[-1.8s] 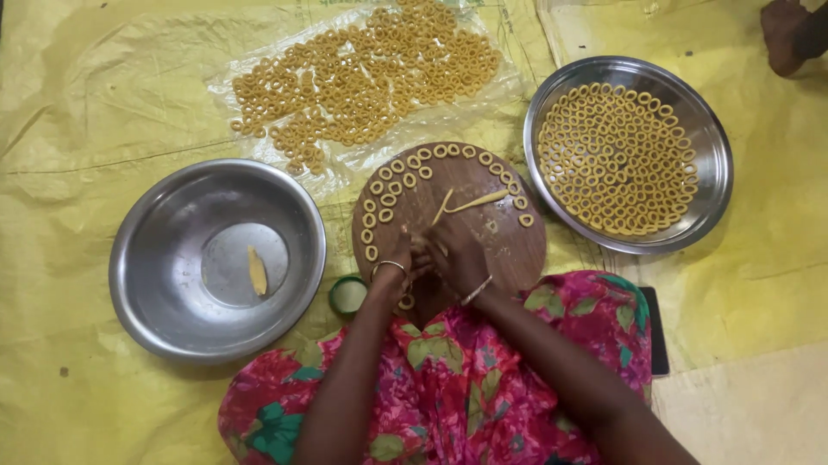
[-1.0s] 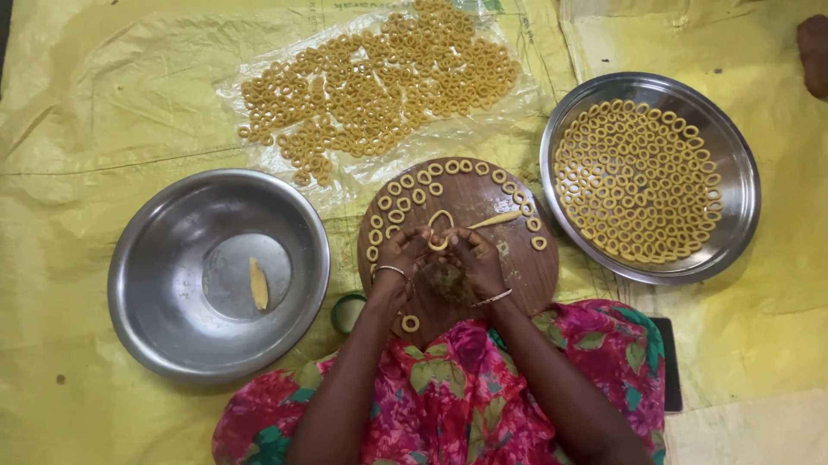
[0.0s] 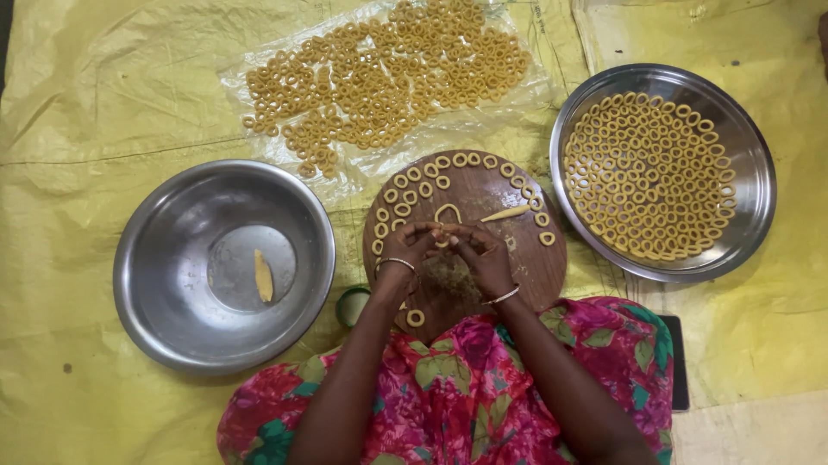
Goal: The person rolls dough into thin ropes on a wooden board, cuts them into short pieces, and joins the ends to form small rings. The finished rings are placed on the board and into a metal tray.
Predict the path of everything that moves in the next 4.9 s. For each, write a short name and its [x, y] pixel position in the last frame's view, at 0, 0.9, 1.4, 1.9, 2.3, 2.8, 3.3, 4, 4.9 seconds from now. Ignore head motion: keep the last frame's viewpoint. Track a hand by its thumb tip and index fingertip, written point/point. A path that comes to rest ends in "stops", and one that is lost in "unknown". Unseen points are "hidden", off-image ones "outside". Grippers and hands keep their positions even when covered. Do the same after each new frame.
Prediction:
left hand: [437, 233]/[438, 227] [444, 238]/[439, 232] [431, 238]/[428, 227] [432, 228]/[429, 224] [435, 233]/[432, 231] [426, 244]/[424, 238] [425, 230]/[426, 237] [433, 230]/[438, 227] [439, 238]/[430, 232]
right hand: [452, 239]/[447, 229] [456, 237]/[448, 222] [444, 243]/[445, 233] [447, 236]/[445, 233] [447, 236]/[446, 234] [463, 228]/[460, 215] [448, 247]/[447, 235] [456, 239]/[456, 233] [446, 244]/[444, 234]

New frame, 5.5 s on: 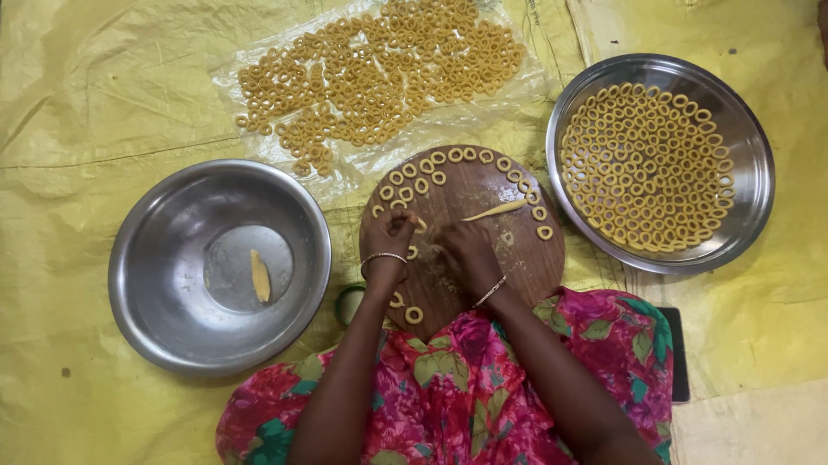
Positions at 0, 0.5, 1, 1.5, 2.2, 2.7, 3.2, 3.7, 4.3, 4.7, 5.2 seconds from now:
small dough ring: hidden [437, 233] [437, 238] [431, 229] [422, 216] stops
left hand: [416, 218]/[412, 216] [429, 225]/[431, 225] [433, 234]/[430, 224] [417, 231]/[417, 222] [433, 237]/[430, 233] [444, 235]/[441, 230] [443, 231]/[443, 227] [446, 232]/[447, 230] [449, 236]/[445, 232] [431, 220]/[425, 217] [436, 223]/[435, 218]
right hand: [441, 251]/[440, 238] [448, 232]/[447, 227] [448, 232]/[446, 228] [439, 274]/[429, 257] [439, 261]/[441, 251] [446, 262]/[447, 253] [467, 234]/[464, 230] [457, 236]/[463, 219] [465, 236]/[458, 219] [462, 239]/[457, 222] [448, 237]/[451, 228]

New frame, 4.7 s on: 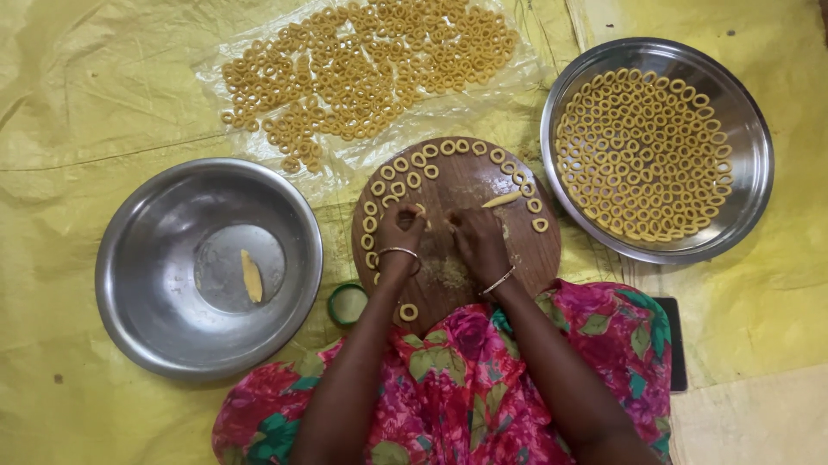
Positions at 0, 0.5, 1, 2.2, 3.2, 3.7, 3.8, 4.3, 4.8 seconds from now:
small dough ring: hidden [439, 227] [443, 228] [442, 229] [439, 220] [440, 224] [441, 222] [444, 217] [453, 165]
left hand: [426, 214]/[420, 210] [431, 217]/[430, 212] [434, 224]/[434, 221] [432, 219]/[436, 219] [429, 217]/[425, 208] [437, 220]/[434, 210] [436, 220]/[434, 215] [431, 216]/[429, 211] [411, 200]/[413, 197]
right hand: [457, 233]/[452, 215] [443, 230]/[446, 221] [455, 224]/[452, 220] [457, 224]/[452, 218] [450, 225]/[448, 216] [450, 224]/[446, 213] [456, 218]/[448, 209] [453, 216]/[452, 211] [458, 162]/[463, 156]

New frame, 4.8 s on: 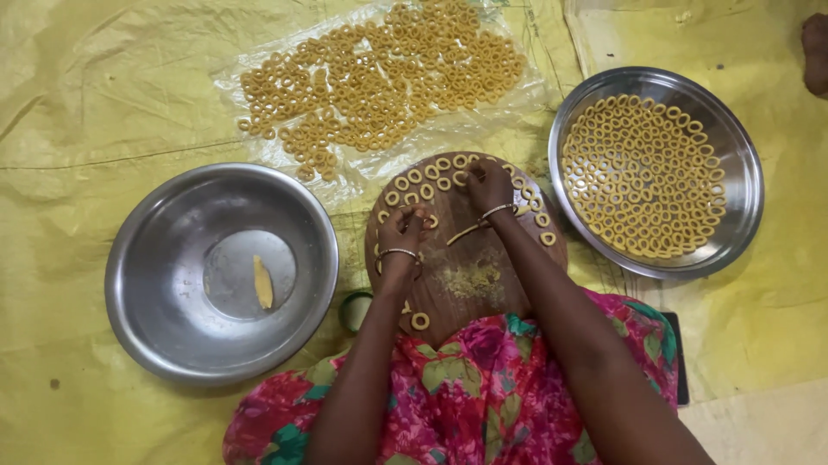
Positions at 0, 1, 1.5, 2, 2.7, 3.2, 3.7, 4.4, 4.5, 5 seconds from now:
tapered dough rope: [466, 232] [509, 214] [504, 212] [509, 207] [501, 216] [496, 217] [478, 235] [479, 244] [476, 251] hidden
left hand: [421, 212]/[423, 208] [422, 212]/[425, 208] [463, 219]/[477, 229] [475, 218]/[474, 217] [479, 220]/[473, 217] [479, 218]/[474, 212] [457, 236]/[449, 233] [442, 223]/[436, 214] [443, 218]/[438, 212] [451, 224]/[449, 221]
right hand: [466, 175]/[471, 170] [453, 251]/[451, 240] [485, 234]/[487, 227] [501, 222]/[503, 215] [516, 219]/[509, 207] [508, 224]/[504, 211] [485, 242]/[476, 222] [472, 245]/[473, 236] [469, 248]/[470, 239] [472, 231]/[471, 223]

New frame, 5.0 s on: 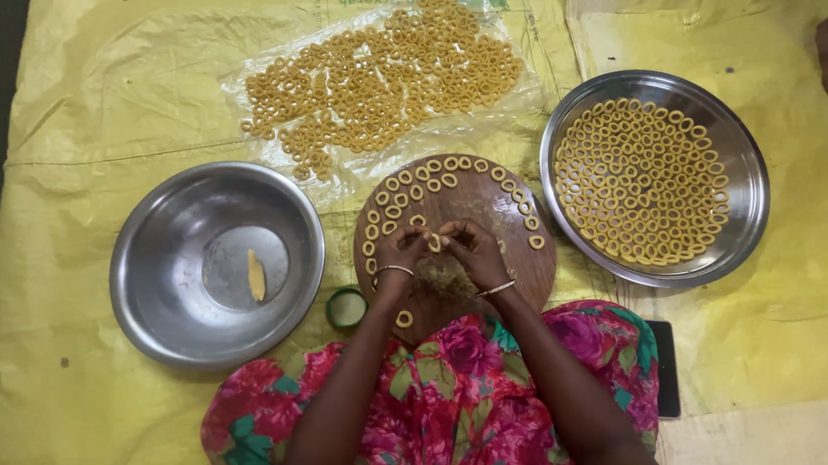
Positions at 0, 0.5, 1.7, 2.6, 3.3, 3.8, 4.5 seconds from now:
small dough ring: [435, 243] [434, 238] [429, 239] [465, 182] stops
left hand: [426, 234]/[426, 230] [428, 234]/[429, 231] [421, 240]/[422, 233] [398, 214]/[401, 208] [386, 207]/[390, 202] [378, 205]/[381, 199] [356, 193]/[359, 187]
right hand: [443, 241]/[443, 233] [449, 231]/[442, 230] [448, 239]/[443, 232] [479, 183]/[484, 179] [475, 182]/[482, 179] [446, 208]/[449, 201] [399, 251]/[391, 242]

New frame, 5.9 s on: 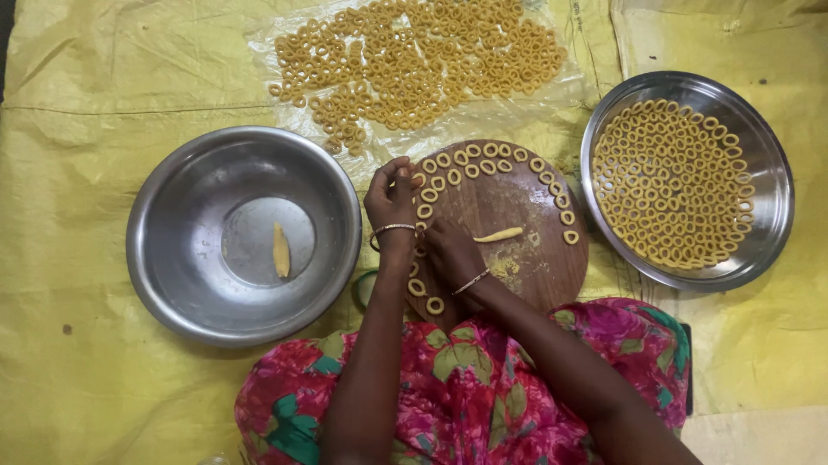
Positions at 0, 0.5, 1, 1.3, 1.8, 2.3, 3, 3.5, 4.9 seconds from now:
tapered dough rope: [499, 235] [499, 235] [482, 242] [470, 242] [477, 232] [480, 230] [486, 243] [486, 242] [484, 226]
left hand: [403, 168]/[405, 161] [404, 171]/[407, 163] [406, 186]/[409, 178] [392, 199]/[394, 191] [398, 195]/[401, 188] [404, 199]/[406, 191] [407, 200]/[409, 192] [410, 201]/[412, 194] [414, 207]/[415, 200]
right hand: [424, 250]/[423, 238] [454, 245]/[448, 232] [478, 244]/[481, 229] [471, 255]/[470, 228] [451, 262]/[461, 221] [454, 252]/[461, 213] [465, 281]/[472, 242] [467, 277]/[479, 239] [468, 239]/[483, 201]

